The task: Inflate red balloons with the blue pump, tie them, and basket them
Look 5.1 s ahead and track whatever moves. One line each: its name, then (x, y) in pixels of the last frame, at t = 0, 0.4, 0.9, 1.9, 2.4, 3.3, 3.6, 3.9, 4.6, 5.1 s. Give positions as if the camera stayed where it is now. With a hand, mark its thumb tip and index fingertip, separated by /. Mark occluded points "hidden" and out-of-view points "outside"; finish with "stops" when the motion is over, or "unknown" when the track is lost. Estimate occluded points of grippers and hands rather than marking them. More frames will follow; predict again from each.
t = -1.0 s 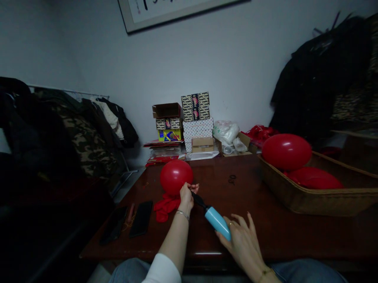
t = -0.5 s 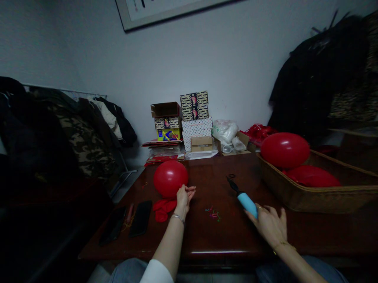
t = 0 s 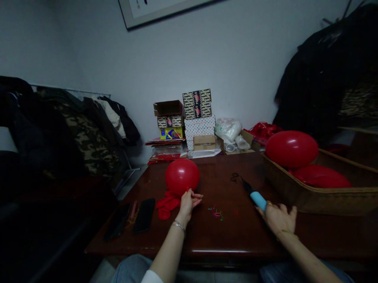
inflated red balloon: (182, 177) (188, 180) (212, 186) (192, 211) (196, 212) (189, 211) (183, 204) (186, 208) (187, 212) (189, 211)
blue hand pump: (261, 204) (266, 211) stops
left hand: (192, 189)/(193, 195) (196, 191)/(196, 200) (198, 203)/(193, 208) (189, 200)/(189, 193) (187, 193)/(185, 191) (187, 198)/(188, 194) (190, 204)/(194, 202) (185, 196)/(186, 193) (179, 195)/(177, 195) (184, 193)/(181, 192)
right hand: (259, 208)/(269, 208) (241, 199)/(247, 184) (196, 208)/(193, 185) (190, 206)/(193, 179) (186, 207)/(193, 180) (189, 214)/(194, 190) (194, 217)/(193, 190) (199, 213)/(194, 190) (188, 218)/(191, 193) (194, 213)/(194, 191)

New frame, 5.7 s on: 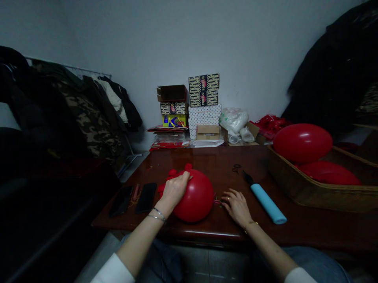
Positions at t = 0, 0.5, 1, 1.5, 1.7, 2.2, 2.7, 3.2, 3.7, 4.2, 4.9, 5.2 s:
small pink rubber band: hidden hidden hidden (195, 177) (195, 178) (198, 181) (197, 178) (198, 179) (198, 179) (196, 183) (193, 185) (192, 186)
left hand: (189, 180)/(186, 180) (189, 180)/(186, 181) (190, 180)/(188, 177) (189, 182)/(193, 170) (188, 182)/(192, 176) (190, 183)/(194, 180) (191, 183)/(194, 181) (193, 185)/(196, 183) (194, 186)/(197, 185) (192, 183)/(193, 181) (193, 184)/(194, 183) (194, 186)/(194, 186)
right hand: (224, 202)/(221, 200) (218, 202)/(214, 204) (222, 194)/(219, 194) (199, 178)/(195, 177) (200, 180)/(195, 179) (202, 186)/(204, 191) (206, 181)/(197, 175) (205, 180)/(199, 170) (201, 178)/(197, 172) (194, 189)/(193, 175) (191, 186)/(185, 179) (191, 187)/(184, 182)

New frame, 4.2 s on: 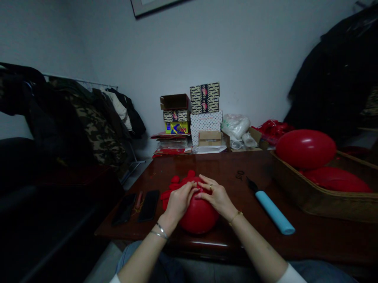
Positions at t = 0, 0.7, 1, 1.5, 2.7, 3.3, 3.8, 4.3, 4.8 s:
small pink rubber band: (199, 190) (196, 192) (195, 193) (193, 195) hidden hidden (185, 197) (186, 201) (186, 198)
left hand: (195, 190)/(196, 188) (196, 191)/(197, 191) (197, 194)/(197, 193) (189, 191)/(192, 189) (189, 202)/(192, 198) (186, 202)/(189, 198) (179, 201)/(181, 198) (180, 205)/(177, 206) (183, 189)/(177, 194)
right hand: (197, 196)/(196, 183) (194, 194)/(188, 186) (194, 194)/(187, 190) (195, 197)/(189, 198) (195, 201)/(190, 202) (193, 202)/(188, 200) stops

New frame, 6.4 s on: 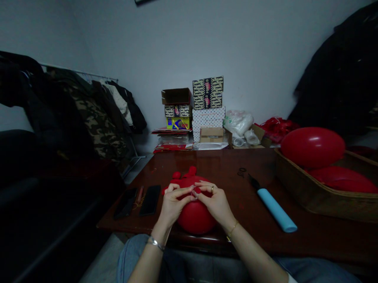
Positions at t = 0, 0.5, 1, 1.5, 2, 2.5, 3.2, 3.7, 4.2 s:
inflated red balloon: (196, 207) (196, 207) (199, 211) (200, 213) (200, 213) (200, 219) (197, 222) stops
small pink rubber band: (194, 193) (199, 191) (199, 197) (199, 202) (198, 200) (194, 195) (191, 193) (191, 193) (194, 190)
left hand: (195, 198)/(191, 188) (195, 195)/(200, 190) (196, 198)/(205, 194) (196, 202)/(204, 198) (195, 201)/(203, 198) (189, 192)/(191, 189) (189, 189)/(189, 188) (190, 189)/(190, 190) (190, 190)/(190, 192)
right hand: (196, 192)/(195, 192) (204, 189)/(199, 185) (200, 194)/(196, 194) (200, 200)/(197, 200) (199, 197)/(198, 199) (201, 197)/(200, 197) (196, 197)/(194, 192) (193, 193)/(191, 195) (201, 184)/(201, 191)

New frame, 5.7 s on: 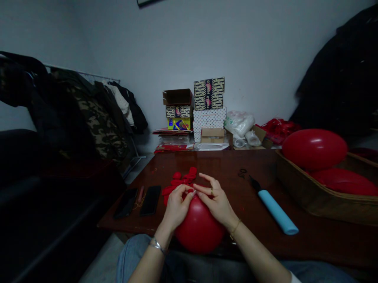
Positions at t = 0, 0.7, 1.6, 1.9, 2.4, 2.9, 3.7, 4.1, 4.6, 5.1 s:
left hand: (192, 192)/(194, 194) (197, 195)/(196, 198) (193, 192)/(194, 194) (193, 192)/(194, 194) (191, 192)/(191, 193) (188, 196)/(189, 195) (187, 197)/(189, 194) (188, 199)/(191, 200) (187, 195)/(187, 194) (185, 194)/(187, 193)
right hand: (200, 193)/(194, 186) (198, 187)/(201, 183) (200, 191)/(194, 182) (201, 190)/(194, 181) (195, 194)/(194, 191) (195, 194)/(194, 196) (196, 197)/(193, 198) (196, 199)/(193, 201) (195, 196)/(193, 197) (198, 194)/(196, 194)

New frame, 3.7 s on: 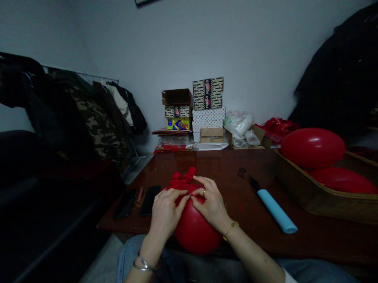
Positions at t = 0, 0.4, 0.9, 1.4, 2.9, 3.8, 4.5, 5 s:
inflated red balloon: (198, 222) (198, 223) (196, 221) (197, 223) (197, 222) (199, 218) (206, 184) (235, 167)
left hand: (187, 197)/(188, 193) (188, 199)/(191, 199) (186, 195)/(187, 194) (185, 194)/(187, 193) (188, 191)/(191, 194) (182, 189)/(185, 192) (208, 181)/(211, 181) (234, 179)/(240, 179)
right hand: (195, 196)/(192, 198) (195, 198)/(193, 200) (195, 196)/(193, 196) (197, 194)/(195, 194) (199, 189)/(197, 193) (198, 201)/(204, 181) (207, 204)/(220, 165) (239, 186)/(252, 160)

